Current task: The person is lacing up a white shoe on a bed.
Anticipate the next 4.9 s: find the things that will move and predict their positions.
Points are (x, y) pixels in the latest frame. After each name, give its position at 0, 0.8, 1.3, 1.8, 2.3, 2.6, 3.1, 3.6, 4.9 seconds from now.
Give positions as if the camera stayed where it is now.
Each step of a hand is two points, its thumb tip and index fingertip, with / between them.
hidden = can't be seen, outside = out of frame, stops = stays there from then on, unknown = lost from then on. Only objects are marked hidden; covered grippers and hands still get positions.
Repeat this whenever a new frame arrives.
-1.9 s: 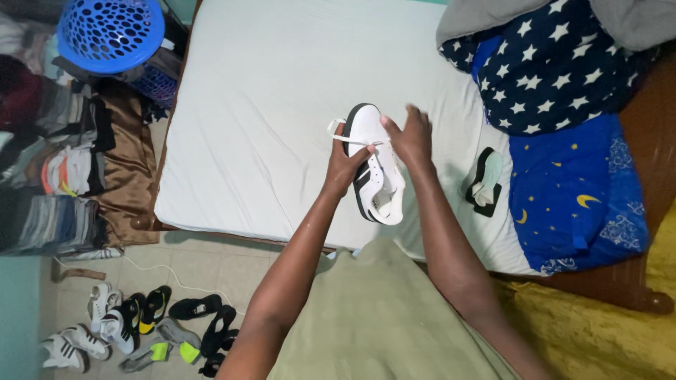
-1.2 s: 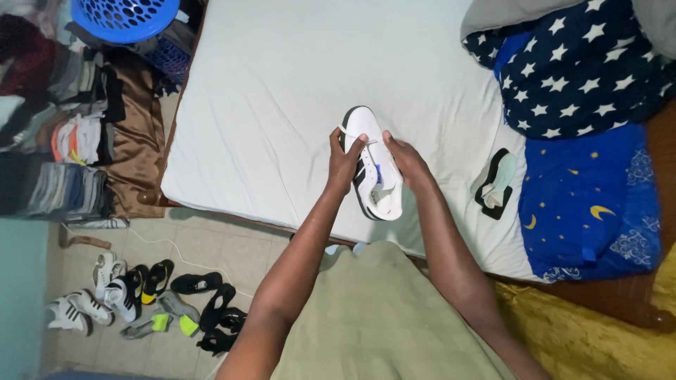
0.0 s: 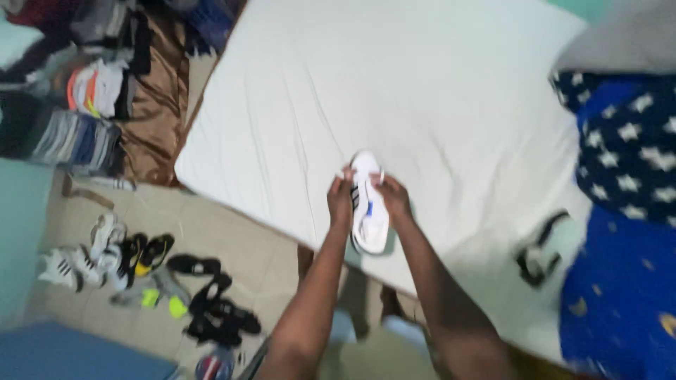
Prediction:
white sneaker with black stripes: (368, 203) (324, 203) stops
white shoelace: (365, 174) (331, 183) (303, 183) (313, 185) (316, 191) (319, 194) (319, 194) (320, 180) (312, 191)
left hand: (350, 177)/(352, 170) (305, 187)/(304, 180) (282, 170)/(281, 160) (274, 173)/(278, 171) (317, 198)/(307, 188) (317, 199)/(311, 197) (312, 201)/(311, 201) (317, 184)/(322, 184) (325, 181)/(331, 180)
right hand: (373, 182)/(372, 174) (365, 147)/(359, 146) (312, 191)/(307, 182) (318, 158)/(316, 158) (320, 191)/(319, 184) (322, 191)/(325, 186) (324, 190)/(333, 185) (327, 164)/(325, 162) (321, 177)/(321, 176)

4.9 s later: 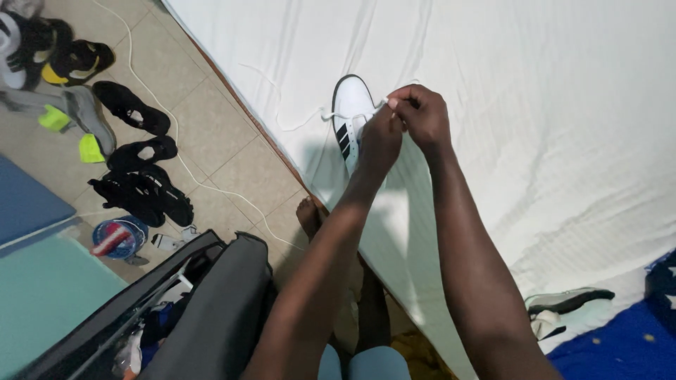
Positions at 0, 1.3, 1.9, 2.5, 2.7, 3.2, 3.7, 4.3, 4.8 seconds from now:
white sneaker with black stripes: (352, 129) (356, 135) (354, 131) (378, 122) (379, 122) (382, 125) (384, 125) stops
white shoelace: (364, 114) (356, 123) (359, 120) (363, 114) (365, 114) (378, 108) (365, 120) (387, 112) (384, 114)
left hand: (394, 110)/(401, 112) (349, 133)/(349, 120) (341, 123)/(342, 121) (317, 125)/(329, 124) (316, 117)/(320, 126) (372, 120)/(346, 97) (317, 130)/(314, 123) (381, 115)/(377, 114) (368, 122)/(353, 106)
right hand: (394, 102)/(393, 99) (364, 128)/(368, 123) (368, 131)/(370, 113) (398, 120)/(417, 94) (398, 122)/(416, 93) (397, 120)/(417, 90) (399, 123)/(417, 106) (400, 129)/(413, 103) (397, 128)/(412, 104)

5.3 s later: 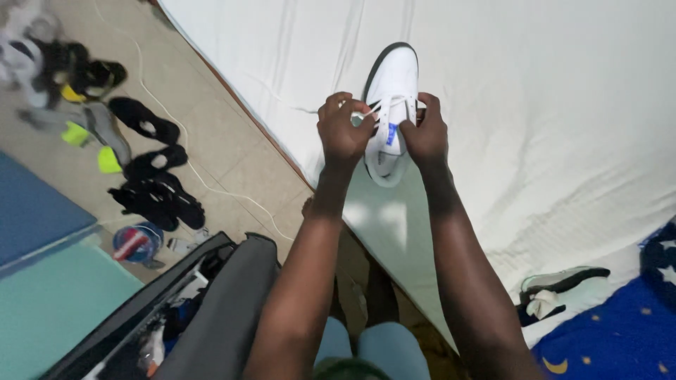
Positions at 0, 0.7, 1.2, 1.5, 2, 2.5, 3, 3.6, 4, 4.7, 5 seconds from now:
white sneaker with black stripes: (392, 114) (574, 250) outside outside outside outside outside outside outside outside outside
white shoelace: (374, 109) (670, 304) hidden outside outside outside outside outside outside outside outside
left hand: (373, 115)/(364, 108) (604, 250)/(659, 207) unknown
right hand: (405, 120)/(419, 94) (624, 253)/outside outside outside outside outside outside outside outside outside outside

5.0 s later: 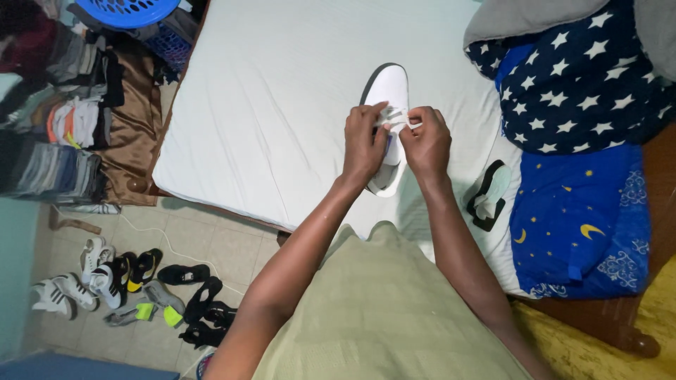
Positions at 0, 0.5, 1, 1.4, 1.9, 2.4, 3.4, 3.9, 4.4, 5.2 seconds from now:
white sneaker with black stripes: (389, 129) (378, 133) (376, 137) (375, 140) (373, 137) (381, 136) (385, 128) (386, 128) (378, 119) (389, 122)
white shoelace: (395, 118) (387, 122) (383, 126) (382, 131) (378, 125) (389, 125) (394, 128) (391, 124) stops
left hand: (387, 127)/(389, 108) (370, 106)/(365, 109) (375, 114)/(357, 112) (375, 119)/(356, 113) (368, 113)/(352, 112) (379, 116)/(344, 89) (384, 128)/(384, 123) (378, 129)/(387, 120) (387, 136)/(381, 129) (393, 136)/(387, 136)
right hand: (403, 126)/(411, 113) (398, 128)/(406, 116) (401, 128)/(400, 122) (399, 128)/(400, 127) (399, 130)/(404, 123) (398, 136)/(407, 121) (389, 137)/(400, 120) (397, 124)/(401, 117) (404, 123)/(404, 122) (390, 127)/(410, 117)

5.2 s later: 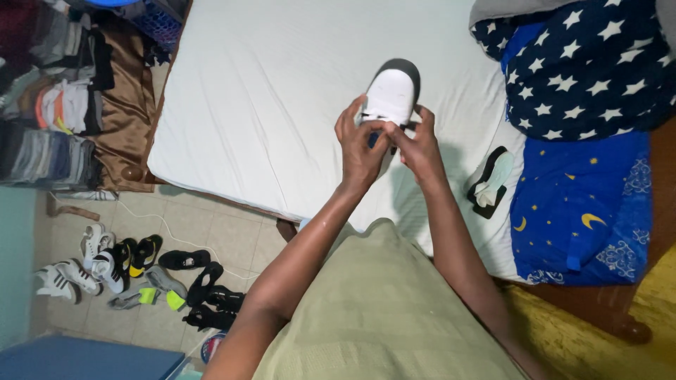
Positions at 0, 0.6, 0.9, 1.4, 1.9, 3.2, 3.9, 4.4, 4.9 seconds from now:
white sneaker with black stripes: (388, 116) (384, 123) (379, 119) (385, 120) (387, 119) (389, 123) (392, 117) (379, 128) (392, 139)
white shoelace: (387, 119) (377, 123) (395, 113) (390, 119) (392, 114) (395, 114) (400, 110) (401, 118) (403, 123)
left hand: (392, 131)/(386, 131) (382, 150)/(360, 94) (376, 144)/(352, 94) (384, 142)/(357, 95) (386, 141)/(354, 95) (384, 123)/(376, 111) (396, 144)/(355, 98) (380, 140)/(350, 114) (390, 148)/(366, 123)
right hand: (388, 122)/(410, 109) (393, 118)/(403, 123) (428, 110)/(428, 111) (414, 120)/(421, 124) (404, 119)/(414, 115) (405, 124)/(416, 128) (411, 122)/(422, 127) (430, 103)/(441, 96) (430, 102)/(423, 92)

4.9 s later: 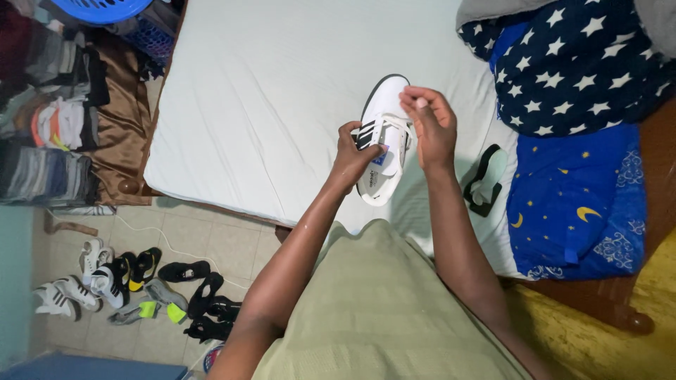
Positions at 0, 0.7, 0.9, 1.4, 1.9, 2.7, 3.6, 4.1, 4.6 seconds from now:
white sneaker with black stripes: (383, 139) (384, 140) (384, 139) (383, 137) (379, 132) (381, 131) (381, 128) (371, 122) (366, 121)
left hand: (382, 148)/(358, 125) (382, 149)/(358, 124) (382, 148)/(357, 126) (384, 148)/(354, 124) (380, 144)/(352, 123) (389, 144)/(361, 118) (392, 153)/(364, 115) (382, 146)/(351, 112) (376, 145)/(346, 112)
right hand: (418, 101)/(411, 91) (413, 127)/(421, 120) (412, 126)/(420, 121) (404, 121)/(409, 117) (388, 134)/(391, 129) (389, 133)/(387, 126) (388, 124)/(392, 121) (391, 133)/(399, 127) (392, 126)/(402, 120)

